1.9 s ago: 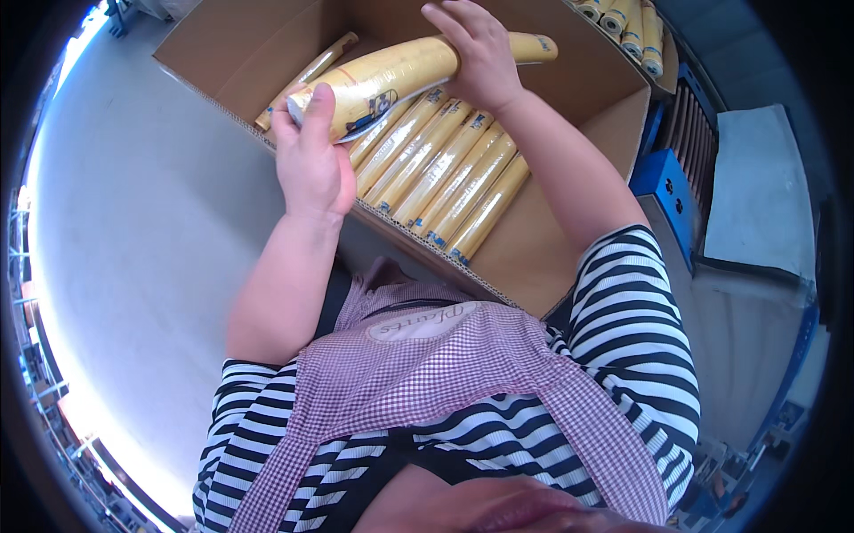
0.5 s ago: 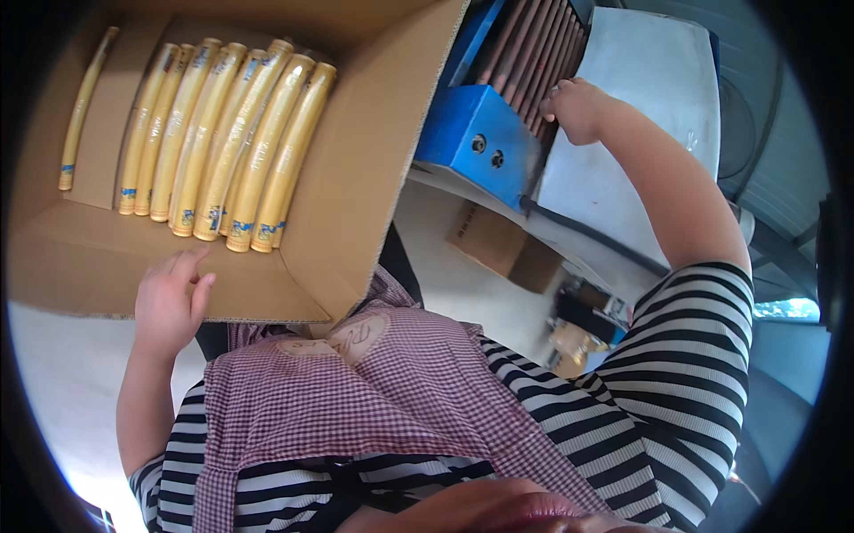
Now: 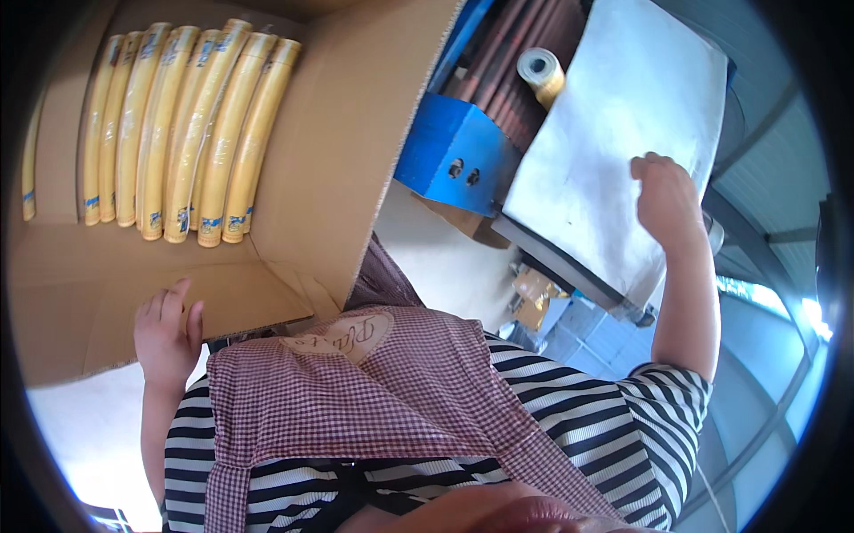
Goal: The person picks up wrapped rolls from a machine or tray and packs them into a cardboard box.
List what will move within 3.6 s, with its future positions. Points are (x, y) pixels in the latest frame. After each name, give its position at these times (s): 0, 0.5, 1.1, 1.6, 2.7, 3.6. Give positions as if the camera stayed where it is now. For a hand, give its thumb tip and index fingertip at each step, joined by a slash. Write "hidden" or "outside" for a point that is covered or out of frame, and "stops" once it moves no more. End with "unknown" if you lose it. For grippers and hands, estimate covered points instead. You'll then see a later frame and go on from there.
yellow wrapped roll: (544, 77) (544, 77) (544, 77) (497, 15) hidden hidden
yellow wrapped roll: hidden hidden (578, 154) (578, 154) (536, 57) (192, 71)
left hand: (193, 306)/(183, 279) (183, 316)/(174, 285) (178, 322)/(167, 290) (434, 10)/outside (92, 365)/(67, 286) unknown
right hand: (645, 188)/(630, 172) (595, 197)/(598, 171) (725, 260)/(732, 260) (708, 265)/(718, 256) (532, 78)/(551, 52) (214, 12)/outside

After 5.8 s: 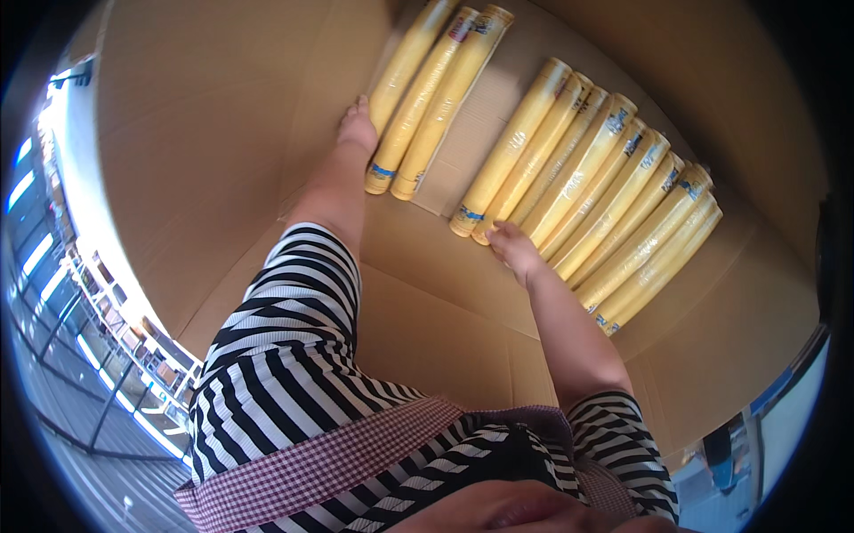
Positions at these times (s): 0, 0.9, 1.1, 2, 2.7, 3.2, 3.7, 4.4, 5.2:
yellow wrapped roll: (447, 103) (488, 127) (461, 112) (437, 103) stops
yellow wrapped roll: (643, 244) (643, 244) (643, 244) (638, 244) (443, 112) (453, 111) stops
yellow wrapped roll: hidden hidden hidden hidden hidden hidden (768, 296) (492, 118) (487, 130)
left hand: (370, 123)/(357, 97) (500, 105)/(533, 74) (458, 86)/(495, 63) (556, 163)/(549, 161) (433, 111)/(456, 84) (443, 133)/(452, 98) (583, 176)/(594, 152) (475, 147)/(490, 108) (498, 174)/(499, 149)
right hand: (485, 228)/(495, 223) (559, 281)/(566, 268) (545, 275)/(552, 262) (626, 241)/(645, 253) (707, 291)/(722, 277) unknown

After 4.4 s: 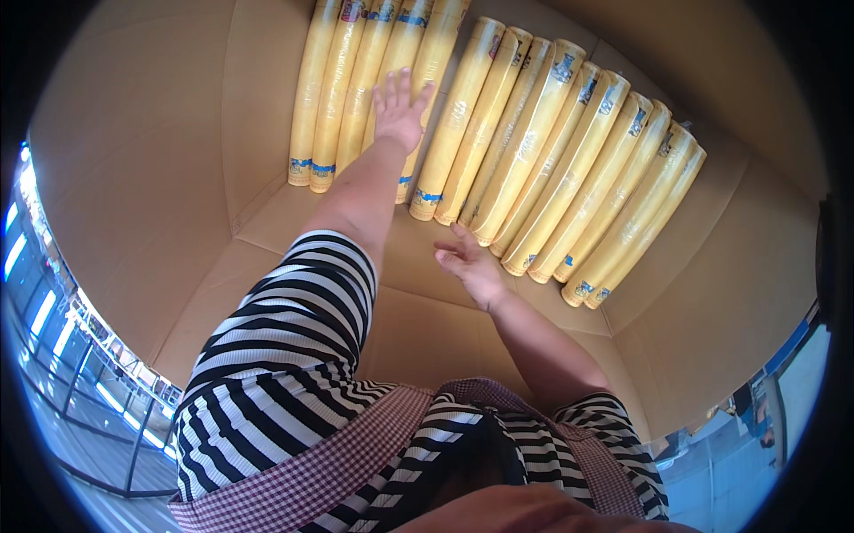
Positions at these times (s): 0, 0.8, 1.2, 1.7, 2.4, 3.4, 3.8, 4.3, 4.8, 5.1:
yellow wrapped roll: (567, 173) (567, 173) (567, 173) (567, 173) (567, 173) (572, 178) (431, 103) hidden hidden hidden
yellow wrapped roll: (630, 217) (630, 217) (635, 214) (590, 178) (320, 83) stops
yellow wrapped roll: (527, 144) (527, 144) (527, 144) (527, 144) (527, 144) (532, 146) (374, 105) (347, 88) stops
left hand: (419, 127)/(427, 83) (447, 150)/(445, 123) (501, 243)/(499, 236) (563, 206)/(547, 161) (304, 121)/(321, 85) (522, 177)/(501, 139) (364, 138)/(354, 114) (367, 141)/(377, 104) (361, 145)/(374, 107) (371, 144)/(377, 112)
right hand: (438, 251)/(455, 226) (581, 177)/(611, 173) (617, 222)/(649, 226) (561, 204)/(577, 187) (470, 245)/(474, 220) (543, 181)/(576, 183) (422, 138)/(440, 122) (496, 195)/(499, 168) unknown

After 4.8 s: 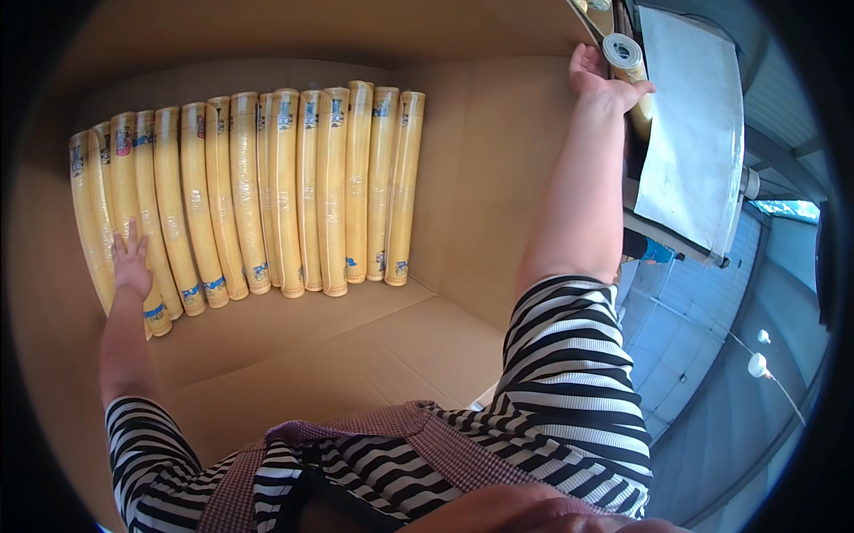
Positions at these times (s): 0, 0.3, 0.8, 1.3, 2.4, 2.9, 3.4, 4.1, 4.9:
yellow wrapped roll: (630, 80) (629, 76) (243, 151) (162, 208) (156, 230) (156, 230) hidden hidden hidden
yellow wrapped roll: (284, 193) (284, 193) (284, 193) (284, 193) (270, 196) (172, 222) (74, 274) (76, 267) (79, 263)
yellow wrapped roll: (332, 191) (332, 191) (332, 191) (332, 191) (322, 187) (217, 217) (113, 260) (97, 258) (97, 258)
yellow wrapped roll: hidden hidden hidden hidden hidden hidden (221, 197) (231, 205) (180, 222)
left hand: (146, 274)/(140, 235) (150, 270)/(142, 239) (236, 224)/(201, 160) (178, 232)/(149, 208) (288, 211)/(260, 201) (189, 228)/(167, 222) (90, 283)/(67, 275) (95, 305)/(86, 277) (183, 262)/(194, 230)
right hand: (660, 86)/(608, 58) (636, 78)/(617, 57) (213, 308)/(222, 273) (244, 303)/(250, 282) (313, 192)/(333, 164) (215, 217)/(224, 185) (117, 279)/(126, 235) (239, 225)/(257, 201) (270, 213)/(268, 201)

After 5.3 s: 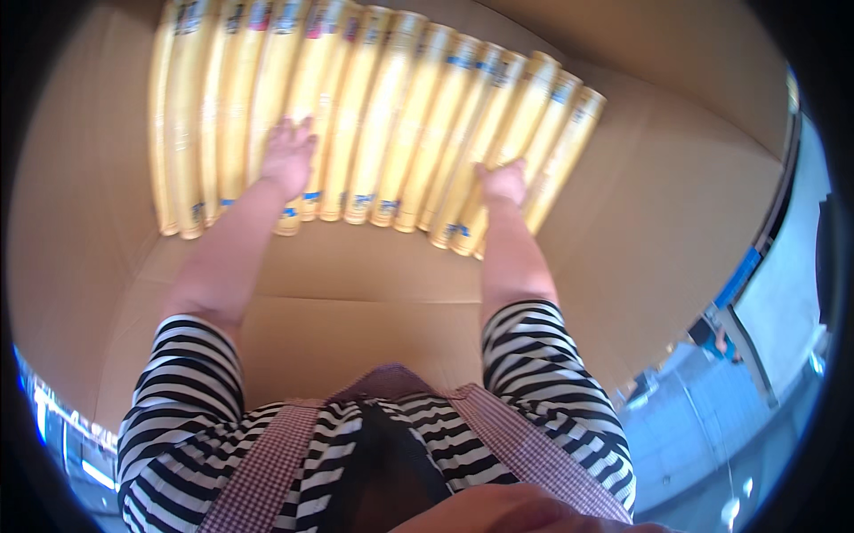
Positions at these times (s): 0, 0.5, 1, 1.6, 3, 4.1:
yellow wrapped roll: (507, 153) (335, 108) (336, 119) (334, 109) hidden hidden
yellow wrapped roll: (563, 163) (563, 163) (552, 178) (425, 116) hidden hidden
yellow wrapped roll: hidden hidden (779, 227) hidden (360, 51) (177, 111)
left hand: (303, 163)/(312, 137) (341, 158)/(359, 132) (306, 188)/(332, 157) (318, 191)/(334, 164) (368, 132)/(341, 34) (219, 150)/(190, 126)
right hand: (481, 170)/(518, 167) (339, 160)/(344, 140) (548, 165)/(574, 174) (402, 123)/(426, 119) (274, 243)/(298, 197) (447, 165)/(456, 142)

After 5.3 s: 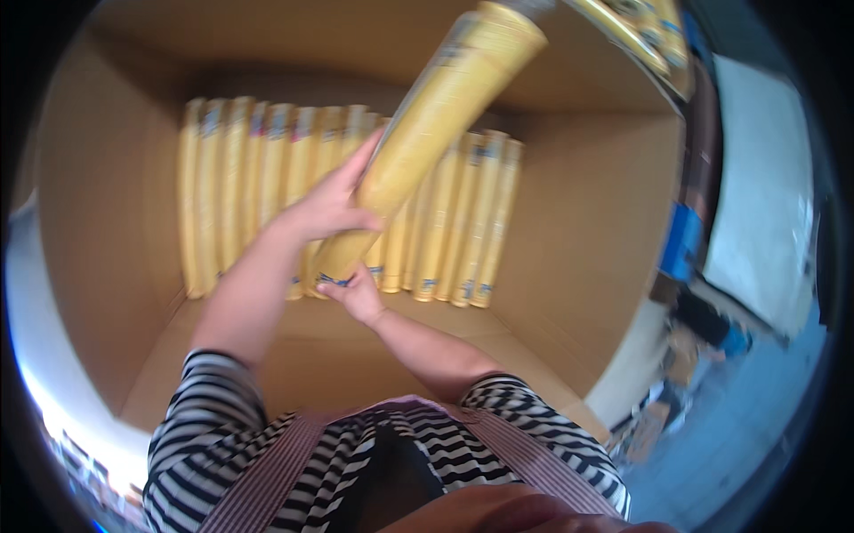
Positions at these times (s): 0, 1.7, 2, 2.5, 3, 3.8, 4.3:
large open cardboard box: (354, 220) (354, 220) (354, 220) (354, 220) (354, 220) (413, 300) (429, 265)
yellow wrapped roll: (420, 140) (254, 186) (255, 185) (257, 190) hidden hidden hidden
left hand: (374, 217)/(369, 140) (269, 207)/(249, 180) (268, 214)/(251, 182) (291, 259)/(282, 237) (415, 396)/(406, 364) (443, 419)/(460, 399) (436, 417)/(458, 393)
right hand: (326, 278)/(338, 252) (348, 237)/(350, 223) (392, 251)/(395, 238) (446, 265)/(453, 245) (609, 312)/(633, 300) (601, 275)/(600, 265) (583, 279)/(580, 272)

